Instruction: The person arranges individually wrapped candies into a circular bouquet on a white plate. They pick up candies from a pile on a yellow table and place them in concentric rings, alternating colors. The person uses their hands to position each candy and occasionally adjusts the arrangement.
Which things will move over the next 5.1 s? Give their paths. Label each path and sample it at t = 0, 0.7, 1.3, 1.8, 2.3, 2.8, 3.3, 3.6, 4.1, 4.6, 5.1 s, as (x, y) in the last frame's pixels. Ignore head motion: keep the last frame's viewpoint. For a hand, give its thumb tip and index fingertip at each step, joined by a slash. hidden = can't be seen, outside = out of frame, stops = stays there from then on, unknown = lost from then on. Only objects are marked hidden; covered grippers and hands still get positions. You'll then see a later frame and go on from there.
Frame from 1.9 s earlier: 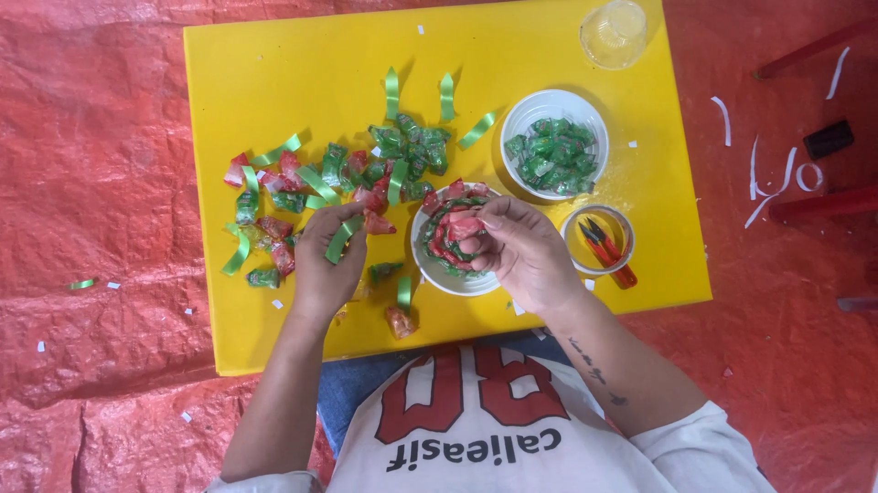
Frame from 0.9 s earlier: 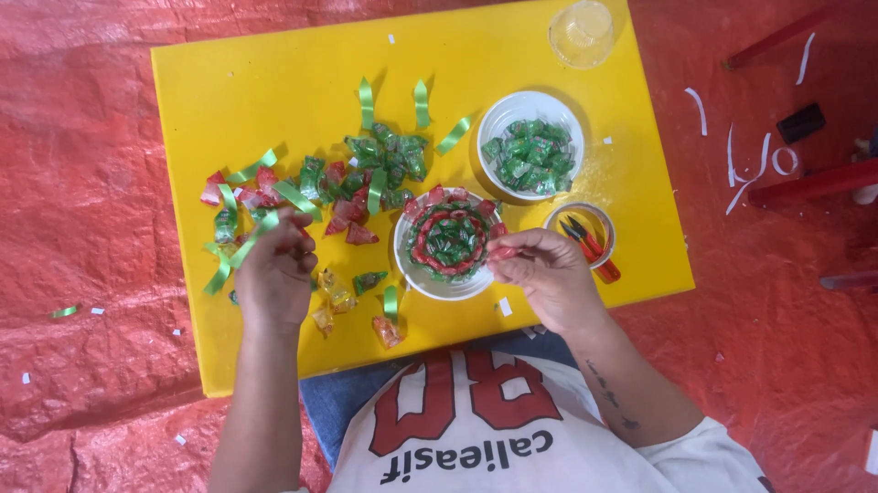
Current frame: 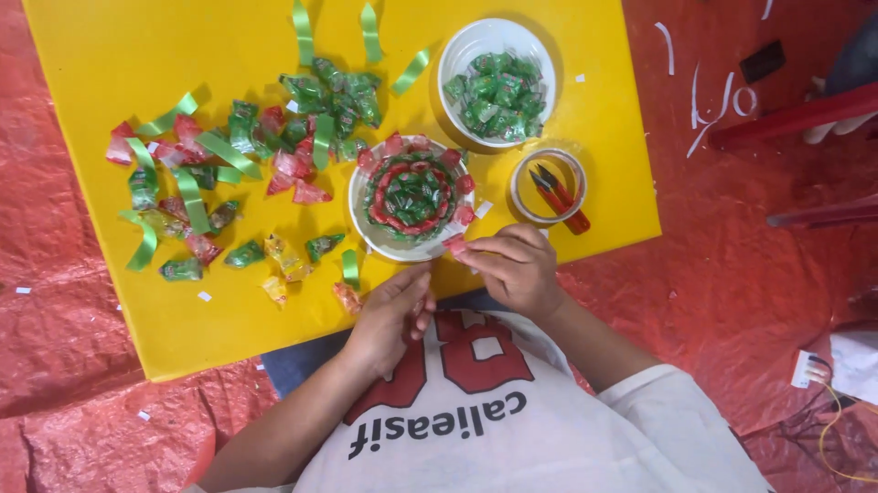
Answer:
red wrapped candy: (456, 245) (441, 241) stops
red wrapped candy: (416, 310) (432, 293) (441, 290) (436, 291) (436, 290) (437, 290) (438, 306) (431, 302) (417, 293) (445, 285) (450, 291)
left hand: (423, 277)/(436, 266) (427, 256)/(441, 267) (426, 255)/(448, 267) (420, 258)/(445, 268) (417, 255)/(440, 267) (417, 254)/(440, 265) (441, 267)/(461, 274) (449, 313)/(454, 274) (424, 292)/(417, 269) (441, 295)/(441, 279) (451, 297)/(446, 281)
right hand: (472, 256)/(458, 254) (461, 246)/(446, 250) (455, 248)/(440, 252) (453, 247)/(440, 250) (452, 246)/(437, 249) (454, 246)/(436, 248) (472, 266)/(472, 262) (474, 267)/(474, 260) (434, 311)/(433, 277) (445, 298)/(440, 278) (463, 280)/(457, 281)

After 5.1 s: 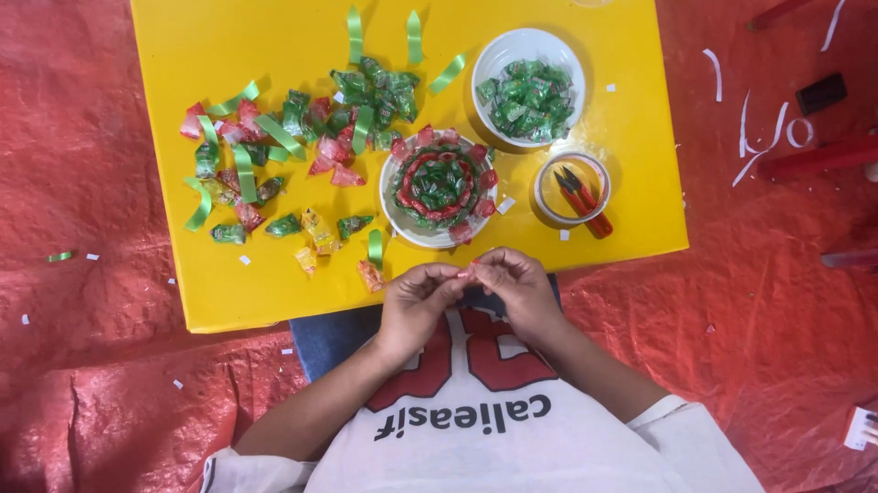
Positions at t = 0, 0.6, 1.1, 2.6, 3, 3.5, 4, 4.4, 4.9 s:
red wrapped candy: (465, 275) (470, 256) (520, 224) (538, 213) (504, 244) (460, 244) (456, 242) stops
short green ribbon strip: (376, 248) (376, 248) hidden hidden hidden (397, 261) (391, 264) stops
left hand: (466, 281)/(463, 266) (461, 285)/(458, 269) (386, 246)/(381, 239) (395, 233)/(396, 228) (421, 239)/(418, 240) (426, 272)/(422, 256) (440, 254)/(452, 271) (438, 249)/(457, 269) (435, 248)/(451, 268)
right hand: (478, 265)/(473, 267) (465, 270)/(462, 251) (508, 240)/(513, 221) (534, 219)/(541, 201) (508, 251)/(508, 237) (473, 258)/(461, 252) (473, 254)/(457, 247) (459, 260)/(453, 247) (467, 245)/(455, 245)

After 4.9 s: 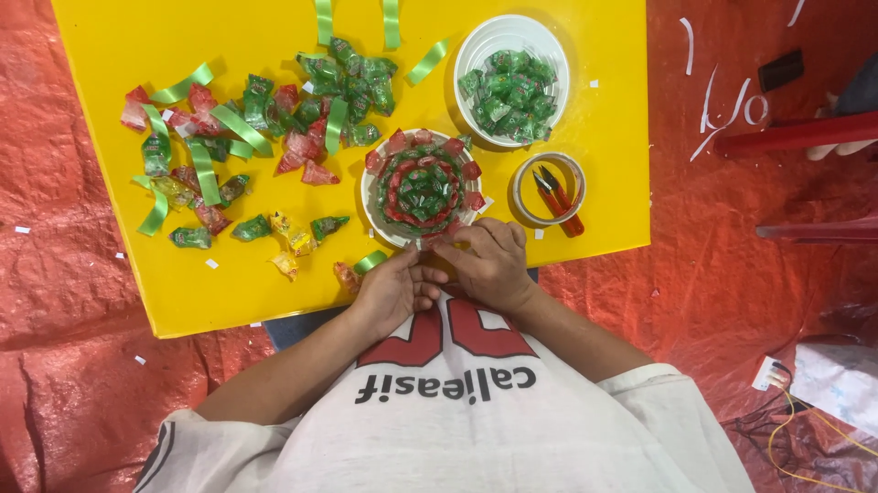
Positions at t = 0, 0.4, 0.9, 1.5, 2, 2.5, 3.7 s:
left hand: (413, 243)/(429, 264) (414, 240)/(428, 265) (414, 242)/(429, 264) (408, 240)/(425, 261) (408, 239)/(420, 261) (408, 245)/(432, 262) (299, 149)/(302, 141)
right hand: (447, 248)/(435, 246) (446, 245)/(434, 246) (435, 244)/(437, 240) (439, 242)/(435, 238) (434, 243)/(434, 238) (475, 239)/(473, 223) (467, 233)/(473, 206)

